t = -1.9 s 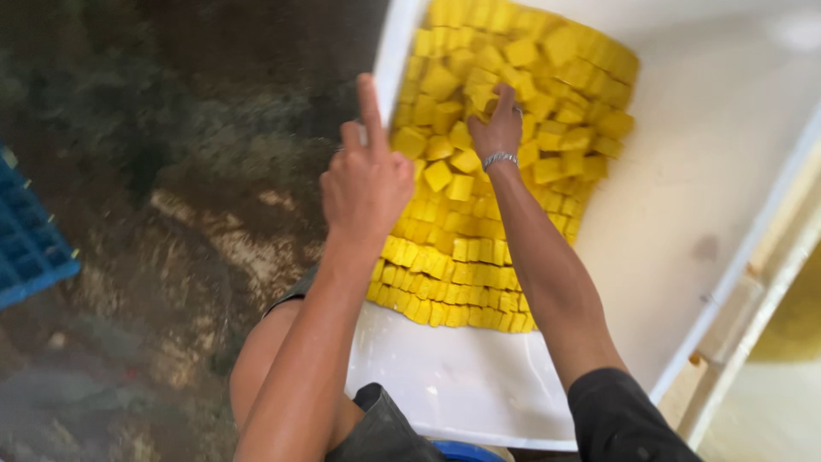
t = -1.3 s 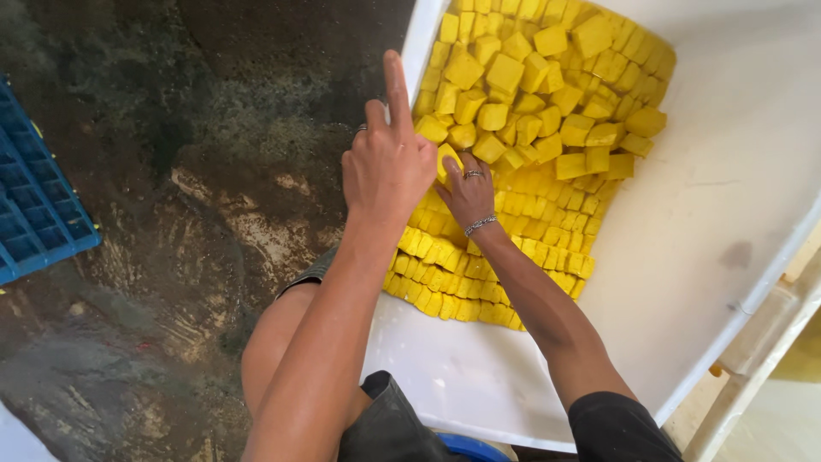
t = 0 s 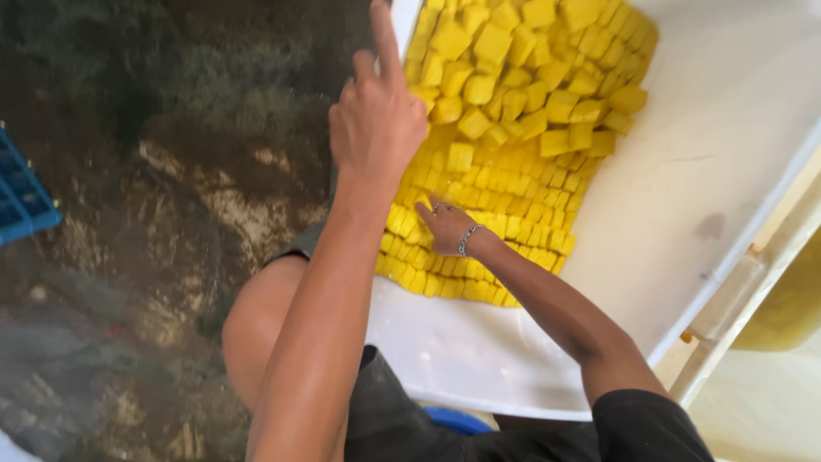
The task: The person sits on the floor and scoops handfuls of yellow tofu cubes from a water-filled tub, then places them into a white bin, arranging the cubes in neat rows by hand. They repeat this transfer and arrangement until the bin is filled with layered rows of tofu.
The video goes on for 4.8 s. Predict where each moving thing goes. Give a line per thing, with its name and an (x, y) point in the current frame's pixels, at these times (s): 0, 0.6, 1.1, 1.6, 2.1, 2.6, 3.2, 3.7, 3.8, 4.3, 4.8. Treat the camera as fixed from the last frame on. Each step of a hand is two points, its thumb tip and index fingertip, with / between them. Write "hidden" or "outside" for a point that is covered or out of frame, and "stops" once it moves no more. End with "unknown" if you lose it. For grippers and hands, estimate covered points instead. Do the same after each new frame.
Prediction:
yellow tofu cube: (460, 157) (443, 184) (531, 139) (580, 107) hidden hidden hidden hidden hidden hidden hidden
yellow tofu cube: (554, 142) (554, 142) (554, 142) (554, 142) (554, 142) (554, 142) (547, 169) (545, 179) (543, 179) (475, 153) (570, 136)
yellow tofu cube: hidden hidden hidden hidden hidden hidden (480, 156) (480, 156) (480, 156) (513, 151) (546, 146)
left hand: (404, 97)/(370, 1) (376, 98)/(335, 7) (371, 101)/(326, 13) (371, 101)/(327, 15) (369, 94)/(326, 11) (372, 87)/(328, 9) (374, 82)/(328, 5) (367, 78)/(323, 5) (365, 77)/(323, 5) (375, 79)/(336, 12) (379, 76)/(337, 9)
right hand: (441, 233)/(420, 196) (432, 195)/(447, 176) (526, 143)/(540, 133) (555, 117)/(578, 97) (586, 125)/(608, 113) (555, 138)/(556, 113) (514, 178)/(535, 162) (523, 190)/(538, 182) (518, 191)/(533, 178) (453, 175)/(460, 150) (526, 153)/(553, 134)

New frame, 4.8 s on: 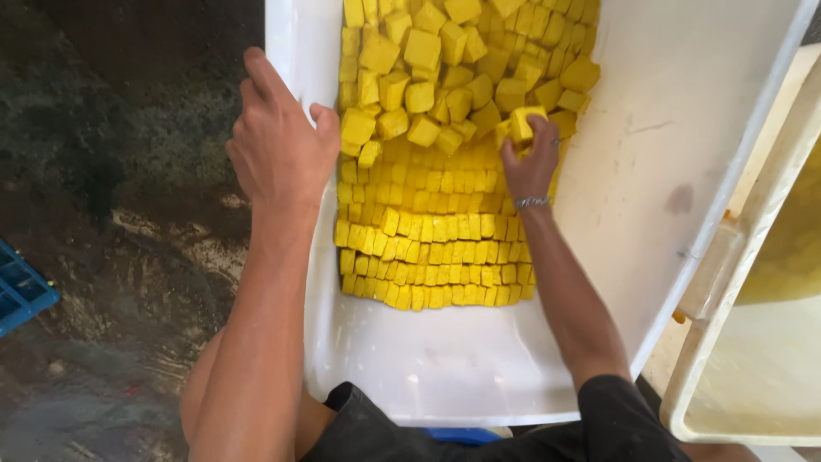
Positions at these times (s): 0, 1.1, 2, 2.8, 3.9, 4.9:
yellow tofu cube: (527, 123) (527, 114) (398, 170) hidden hidden hidden
yellow tofu cube: (509, 135) (507, 130) (387, 193) hidden hidden hidden
left hand: (314, 106)/(251, 52) (321, 96)/(263, 43) (334, 88)/(281, 40) (335, 85)/(285, 40) (314, 87)/(262, 48) (330, 89)/(281, 48)
right hand: (499, 141)/(522, 117) (497, 133)/(543, 99) (397, 203)/(406, 160) (354, 232)/(350, 204) (497, 162)/(506, 147) (439, 87)/(429, 56)

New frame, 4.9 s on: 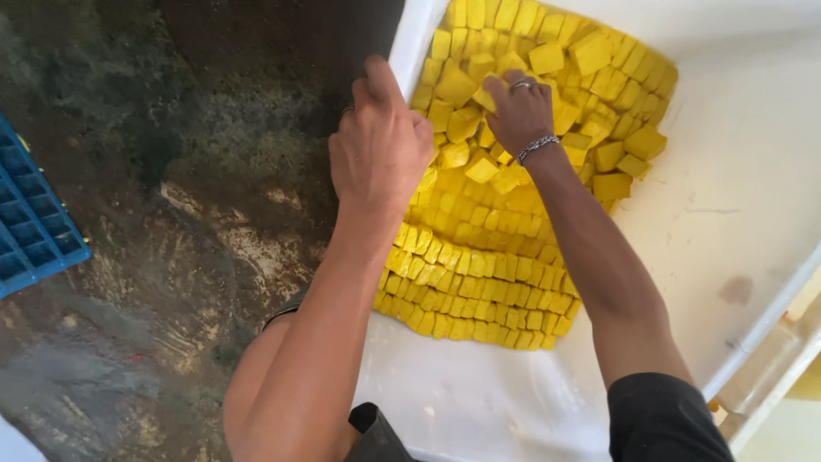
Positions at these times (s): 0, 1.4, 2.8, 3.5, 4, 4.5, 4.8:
yellow tofu cube: (645, 142) (645, 142) (645, 142) (638, 153) (633, 161) (606, 197) (564, 196)
small bunch of yellow tofu cubes: (490, 96) (455, 189) (559, 250) (558, 260) (558, 260) hidden hidden
left hand: (405, 113)/(370, 68) (416, 96)/(386, 62) (393, 78)/(355, 38) (380, 93)/(345, 64) (379, 84)/(345, 54) (373, 81)/(338, 50) (377, 79)/(341, 47)
right hand: (495, 122)/(493, 92) (454, 204)/(454, 182) (547, 240)/(545, 233) (612, 145)/(618, 118) (618, 159)/(630, 141) (574, 196)/(599, 186) (534, 202)/(557, 187)

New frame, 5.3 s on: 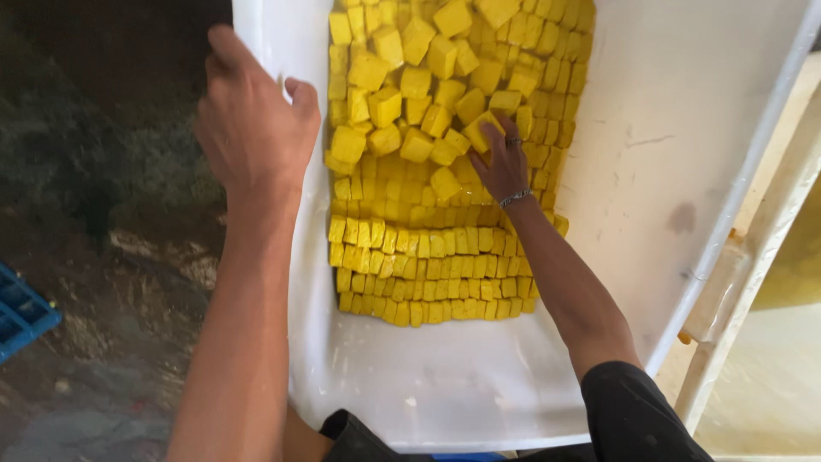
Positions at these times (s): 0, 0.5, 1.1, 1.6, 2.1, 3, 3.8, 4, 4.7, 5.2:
yellow tofu cube: (484, 131) (502, 146) (465, 151) (492, 158) (467, 210) hidden hidden hidden hidden hidden
yellow tofu cube: (444, 184) (444, 184) (442, 177) (478, 204) hidden hidden hidden hidden hidden hidden
yellow tofu cube: (505, 104) (505, 104) (505, 104) (505, 104) (505, 104) (505, 104) (499, 102) (513, 83) outside outside
yellow tofu cube: (496, 9) (496, 9) (496, 9) (496, 9) (496, 9) (496, 9) (496, 9) (496, 9) (469, 11) (452, 11)
left hand: (288, 80)/(241, 57) (287, 72)/(234, 38) (283, 65)/(246, 48) (291, 60)/(272, 61) (292, 57)/(270, 59) (280, 62)/(230, 35) (282, 59)/(234, 36) (284, 61)/(238, 39) (303, 65)/(253, 45) (315, 56)/(265, 33)
right hand: (466, 151)/(481, 119) (478, 161)/(510, 129) (437, 181)/(472, 139) (479, 199)/(492, 148) (491, 230)/(461, 204) (508, 128)/(522, 119) (501, 123)/(496, 100) (503, 92)/(520, 67) (480, 15)/outside (454, 29)/outside

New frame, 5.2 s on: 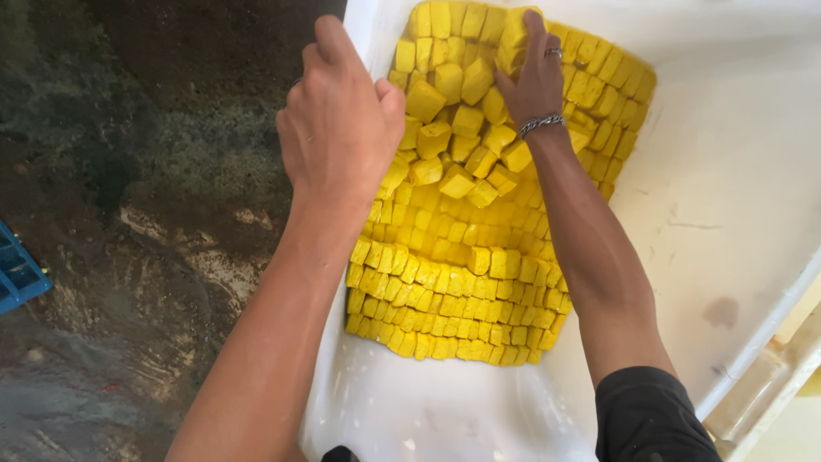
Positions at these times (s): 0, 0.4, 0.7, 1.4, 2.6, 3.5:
yellow tofu cube: (520, 28) (549, 71) (439, 233) (434, 249) stops
yellow tofu cube: (512, 54) (534, 88) (450, 242) (461, 256) stops
yellow tofu cube: hidden hidden (571, 138) (571, 138) (528, 152) (454, 174)
left hand: (378, 79)/(335, 50) (371, 70)/(359, 81) (372, 45)/(359, 71) (356, 56)/(319, 22) (360, 52)/(334, 36) (371, 43)/(352, 38)
right hand: (503, 67)/(538, 8) (513, 109)/(565, 52) (453, 253)/(434, 213) (499, 172)/(503, 174) (509, 155)/(531, 139) (451, 190)/(458, 167)

